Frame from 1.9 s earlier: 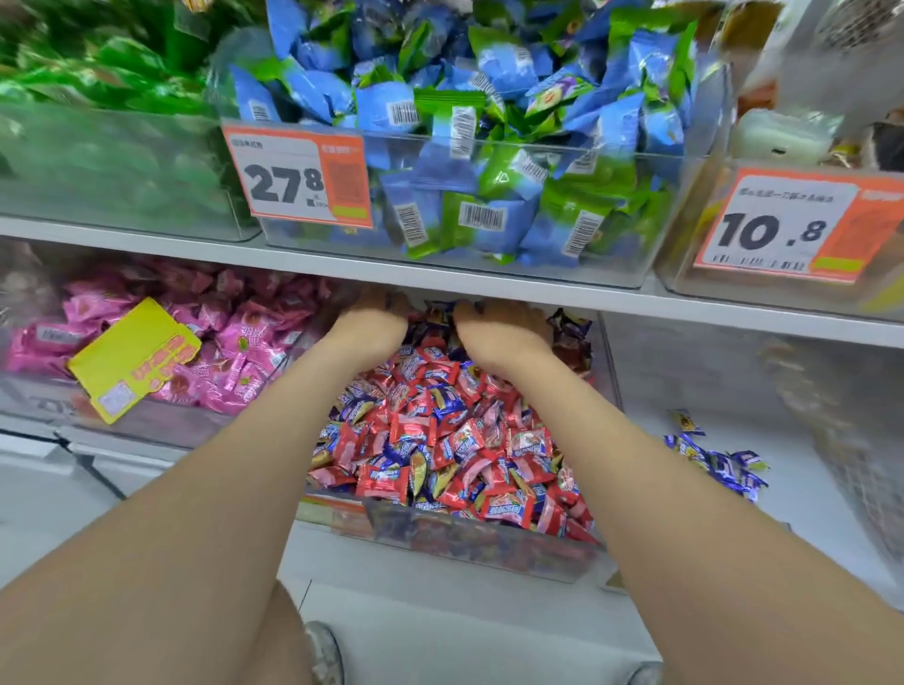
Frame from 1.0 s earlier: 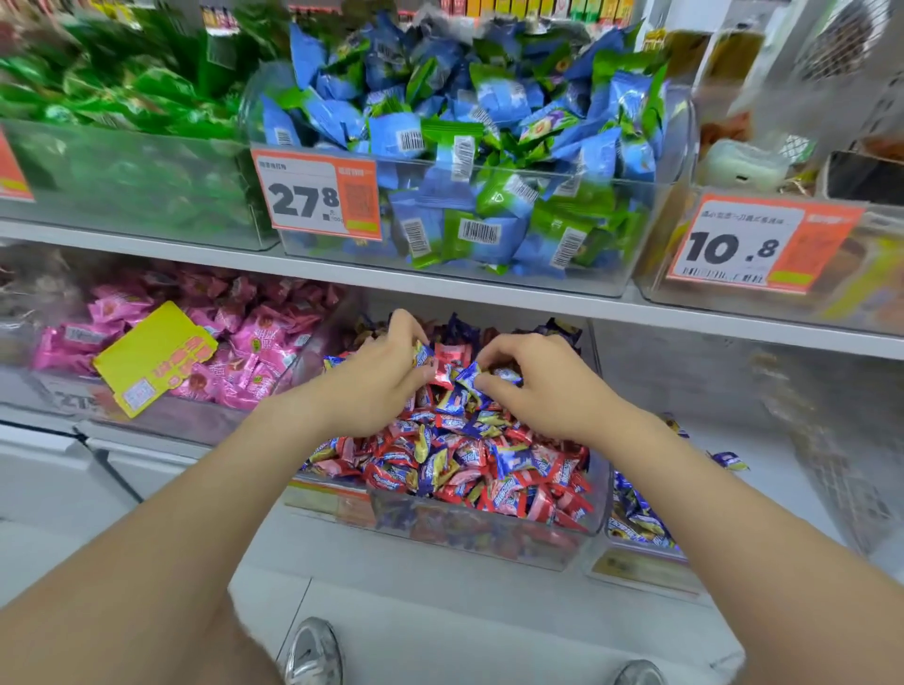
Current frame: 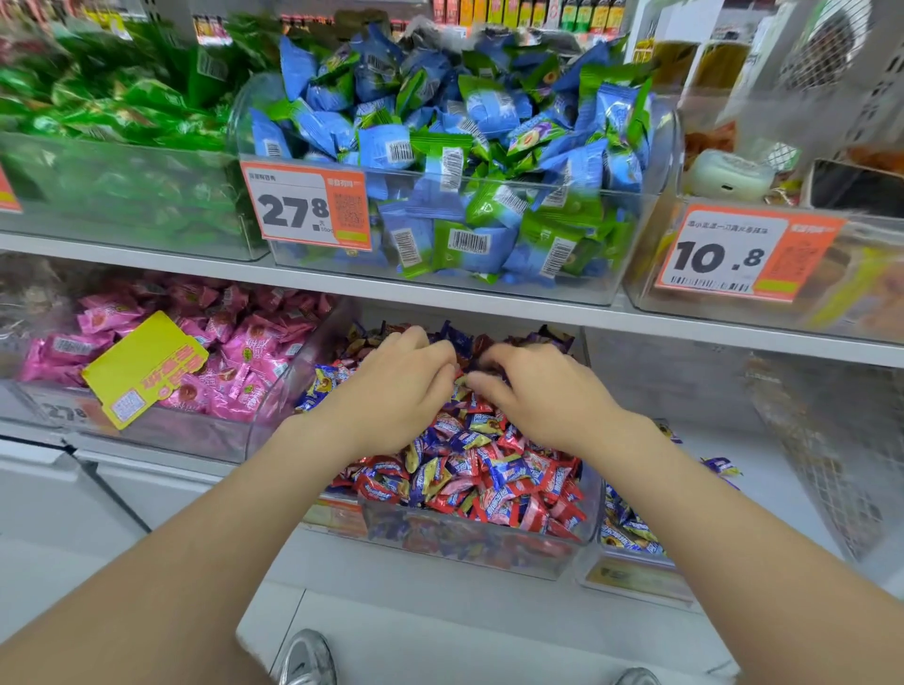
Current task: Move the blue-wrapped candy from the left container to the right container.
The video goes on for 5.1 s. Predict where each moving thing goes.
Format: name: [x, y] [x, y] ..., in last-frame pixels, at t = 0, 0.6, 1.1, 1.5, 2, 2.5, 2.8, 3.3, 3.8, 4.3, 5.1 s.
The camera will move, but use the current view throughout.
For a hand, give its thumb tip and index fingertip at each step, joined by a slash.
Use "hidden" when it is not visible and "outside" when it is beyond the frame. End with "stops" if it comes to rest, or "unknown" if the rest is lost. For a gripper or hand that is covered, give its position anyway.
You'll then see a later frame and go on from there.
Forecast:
handful of blue-wrapped candies: hidden hidden [432, 370] [391, 401] [403, 424] [412, 399] [400, 441] [403, 405] [550, 403] [685, 456] hidden
handful of blue-wrapped candies: hidden [538, 383] [530, 426] [494, 397] [470, 437] [515, 371] [505, 415] [478, 416] [722, 423] [744, 492] hidden
left hand: [453, 366]/[443, 384] [450, 386]/[461, 381] [463, 362]/[416, 390] [440, 410]/[409, 428] [439, 453]/[422, 439] [450, 409]/[413, 412] [435, 511]/[428, 466] [437, 418]/[424, 427] [599, 415]/[591, 418] [724, 477]/[740, 412] [483, 433]/[525, 431]
right hand: [470, 373]/[487, 376] [492, 386]/[521, 400] [488, 451]/[520, 453] [491, 402]/[473, 403] [447, 460]/[452, 426] [504, 386]/[533, 395] [495, 428]/[483, 409] [475, 415]/[483, 401] [697, 441]/[721, 454] [717, 444]/[691, 422] [597, 415]/[573, 405]

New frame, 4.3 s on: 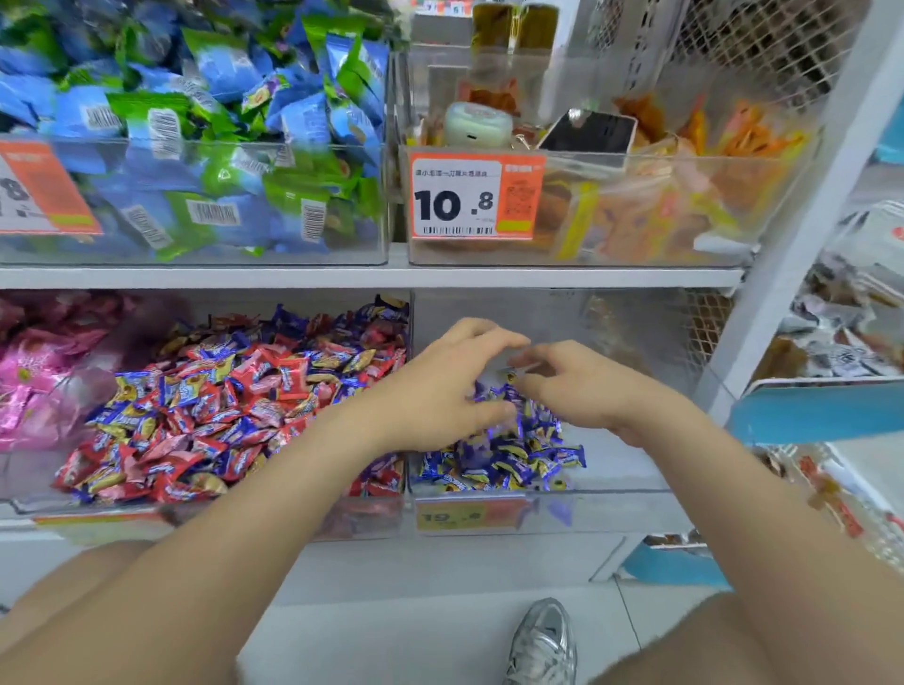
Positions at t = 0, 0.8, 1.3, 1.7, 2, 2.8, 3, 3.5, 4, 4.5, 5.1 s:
handful of blue-wrapped candies: hidden hidden hidden hidden hidden [226, 336] [198, 338] [255, 367] [265, 370] [275, 373] [256, 377]
handful of blue-wrapped candies: hidden hidden hidden hidden hidden [253, 329] [268, 337] [280, 352] [288, 333] [303, 331] [294, 348]
left hand: [512, 408]/[527, 347] [285, 411]/[329, 401] [267, 378]/[280, 351] [228, 340]/[226, 363] [217, 361]/[257, 328] [211, 331]/[230, 342] [216, 319]/[194, 363] [297, 380]/[296, 359] [271, 329]/[258, 348] [304, 384]/[304, 369] [291, 405]/[272, 397]
right hand: [520, 380]/[505, 365] [397, 372]/[379, 367] [306, 415]/[323, 385] [327, 337]/[310, 341] [325, 334]/[320, 341] [308, 346]/[284, 335] [310, 345]/[288, 314] [325, 345]/[318, 348] [326, 333]/[350, 362] [333, 334]/[348, 351] [303, 372]/[331, 353]

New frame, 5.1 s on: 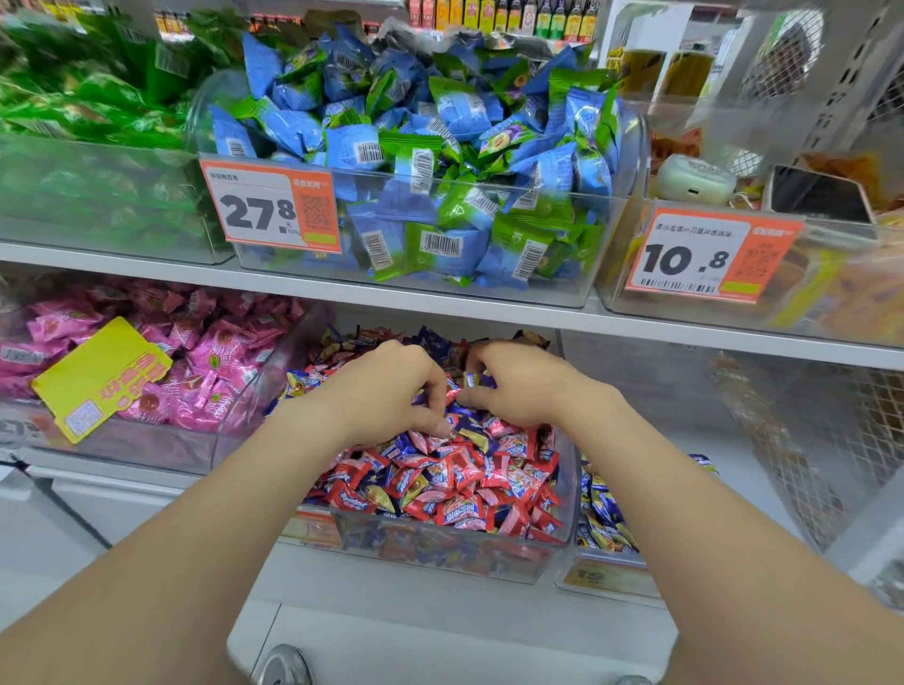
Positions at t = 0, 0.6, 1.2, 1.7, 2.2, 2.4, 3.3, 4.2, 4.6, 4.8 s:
handful of blue-wrapped candies: [422, 397] [423, 378] [464, 409] [478, 374] [651, 437] [666, 429] hidden hidden hidden hidden
handful of blue-wrapped candies: [479, 379] [491, 415] [521, 384] [610, 400] [744, 470] [744, 470] hidden hidden hidden hidden
left hand: [451, 430]/[434, 419] [451, 380]/[435, 381] [479, 419]/[480, 398] [501, 376]/[484, 368] [672, 436]/[650, 417] [701, 435]/[660, 394] [383, 365]/[397, 348] [358, 357]/[371, 360] [323, 337]/[336, 350] [359, 424]/[362, 390]
right hand: [455, 397]/[479, 381] [453, 450]/[493, 416] [516, 393]/[505, 391] [557, 397]/[557, 411] [678, 419]/[649, 405] [693, 389]/[658, 394] [490, 409]/[478, 372] [462, 369]/[465, 364] [394, 362]/[381, 365] [396, 458]/[398, 416]

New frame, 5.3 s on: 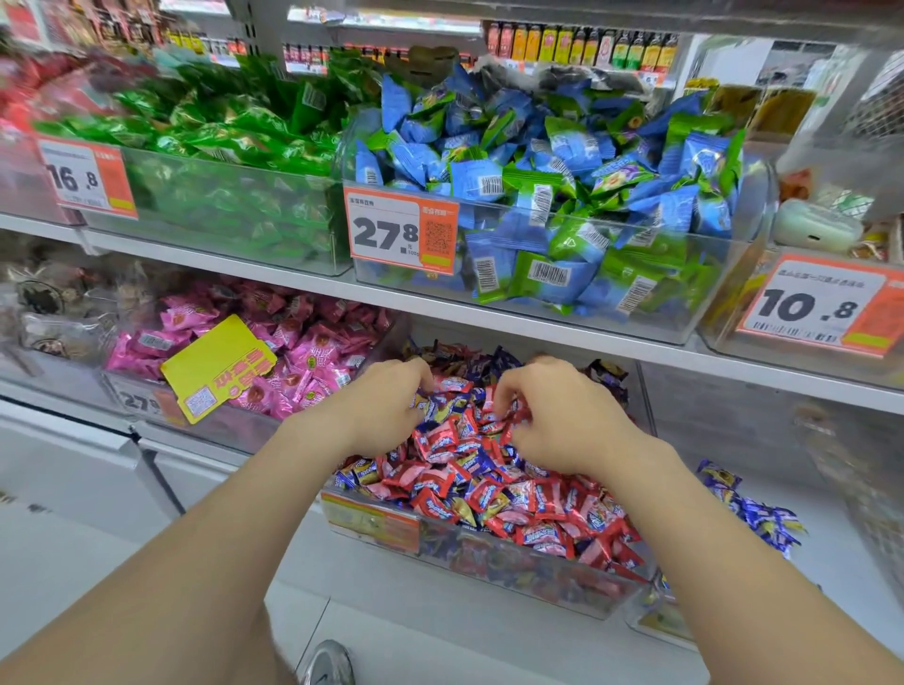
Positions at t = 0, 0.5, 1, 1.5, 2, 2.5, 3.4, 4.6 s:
handful of blue-wrapped candies: [422, 404] [419, 388] [420, 374] [410, 403] [418, 399] [443, 412] [488, 403] [785, 499]
handful of blue-wrapped candies: hidden [522, 408] [499, 364] [485, 381] [472, 397] [503, 423] [524, 423] [806, 542]
left hand: [422, 404]/[432, 386] [421, 380]/[422, 382] [418, 380]/[443, 376] [428, 426]/[433, 413] [424, 401]/[423, 410] [448, 423]/[451, 418] [484, 405]/[501, 391] [805, 512]/[802, 473]
right hand: [515, 428]/[496, 416] [491, 434]/[513, 434] [466, 353]/[493, 392] [444, 396]/[490, 391] [482, 395]/[495, 408] [501, 417]/[529, 428] [511, 441]/[525, 433] [813, 527]/[782, 469]

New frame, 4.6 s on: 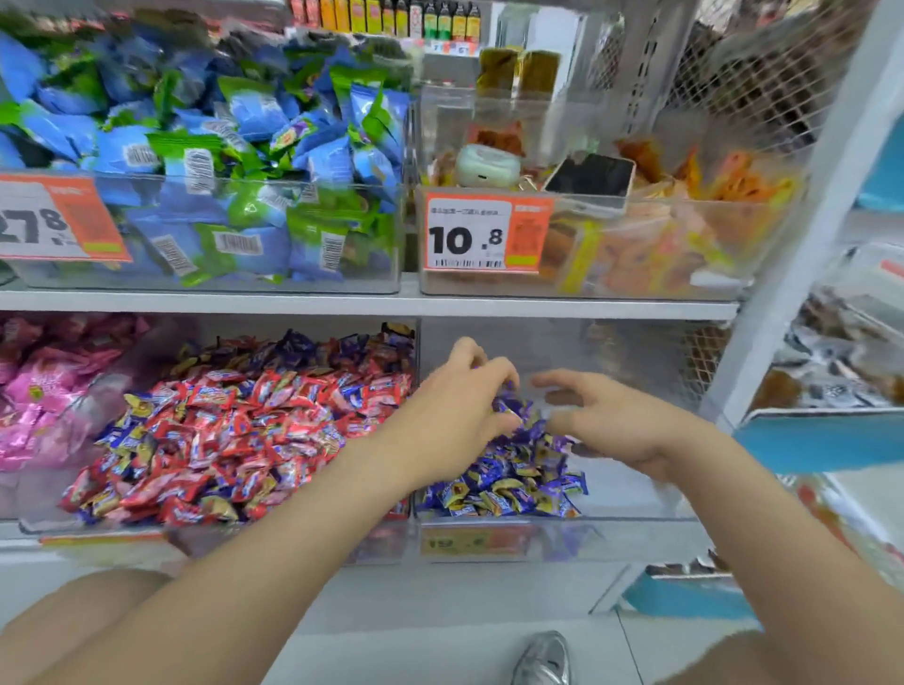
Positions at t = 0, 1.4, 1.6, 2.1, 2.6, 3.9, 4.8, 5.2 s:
scoop of mixed red and blue candies: hidden [299, 348] [292, 346] [265, 380] [239, 400] [232, 408] hidden hidden
handful of blue-wrapped candies: hidden hidden hidden hidden hidden [216, 401] [166, 369] [173, 349]
handful of blue-wrapped candies: hidden hidden hidden hidden hidden [262, 405] [279, 356] [272, 364]
left hand: [521, 416]/[520, 384] [274, 322]/[278, 340] [280, 323]/[290, 315] [250, 395]/[253, 353] [243, 426]/[254, 380] [210, 397]/[233, 385] [182, 375]/[191, 381] [190, 345]/[199, 359]
right hand: [543, 426]/[527, 385] [319, 331]/[323, 331] [307, 328]/[304, 331] [289, 399]/[275, 362] [244, 409]/[264, 389] [242, 421]/[269, 393] [263, 362]/[263, 382] [271, 352]/[275, 376]

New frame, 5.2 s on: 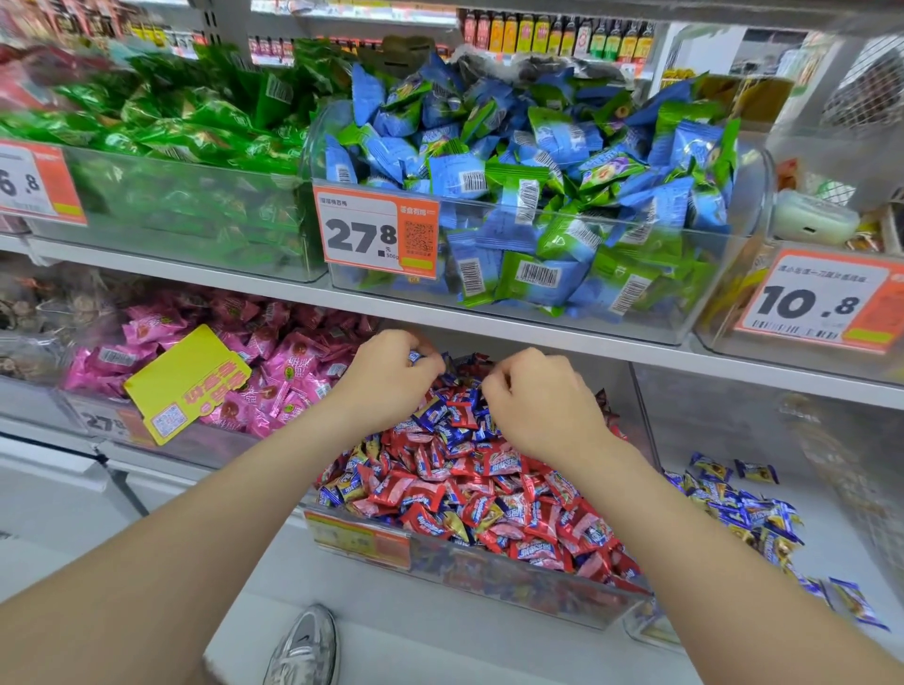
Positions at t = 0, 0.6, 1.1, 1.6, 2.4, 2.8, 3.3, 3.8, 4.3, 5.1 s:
handful of blue-wrapped candies: [415, 357] [431, 369] [438, 367] [414, 381] [439, 422] [455, 401] [753, 493] [755, 501] hidden hidden
handful of blue-wrapped candies: [506, 389] [480, 393] [497, 382] [508, 414] [511, 402] [568, 426] [789, 480] [808, 544] hidden hidden
left hand: [431, 357]/[434, 371] [442, 377]/[446, 367] [449, 361]/[425, 386] [433, 388]/[427, 388] [465, 438]/[471, 423] [475, 403]/[475, 405] [794, 505]/[789, 507] [741, 495]/[790, 482] [487, 417]/[481, 396] [513, 367]/[485, 402]
right hand: [506, 377]/[505, 402] [471, 400]/[483, 388] [504, 383]/[498, 380] [515, 418]/[508, 404] [490, 403]/[527, 420] [549, 392]/[548, 418] [769, 475]/[811, 513] [809, 484]/[760, 484] [571, 443]/[585, 424] [636, 413]/[591, 389]

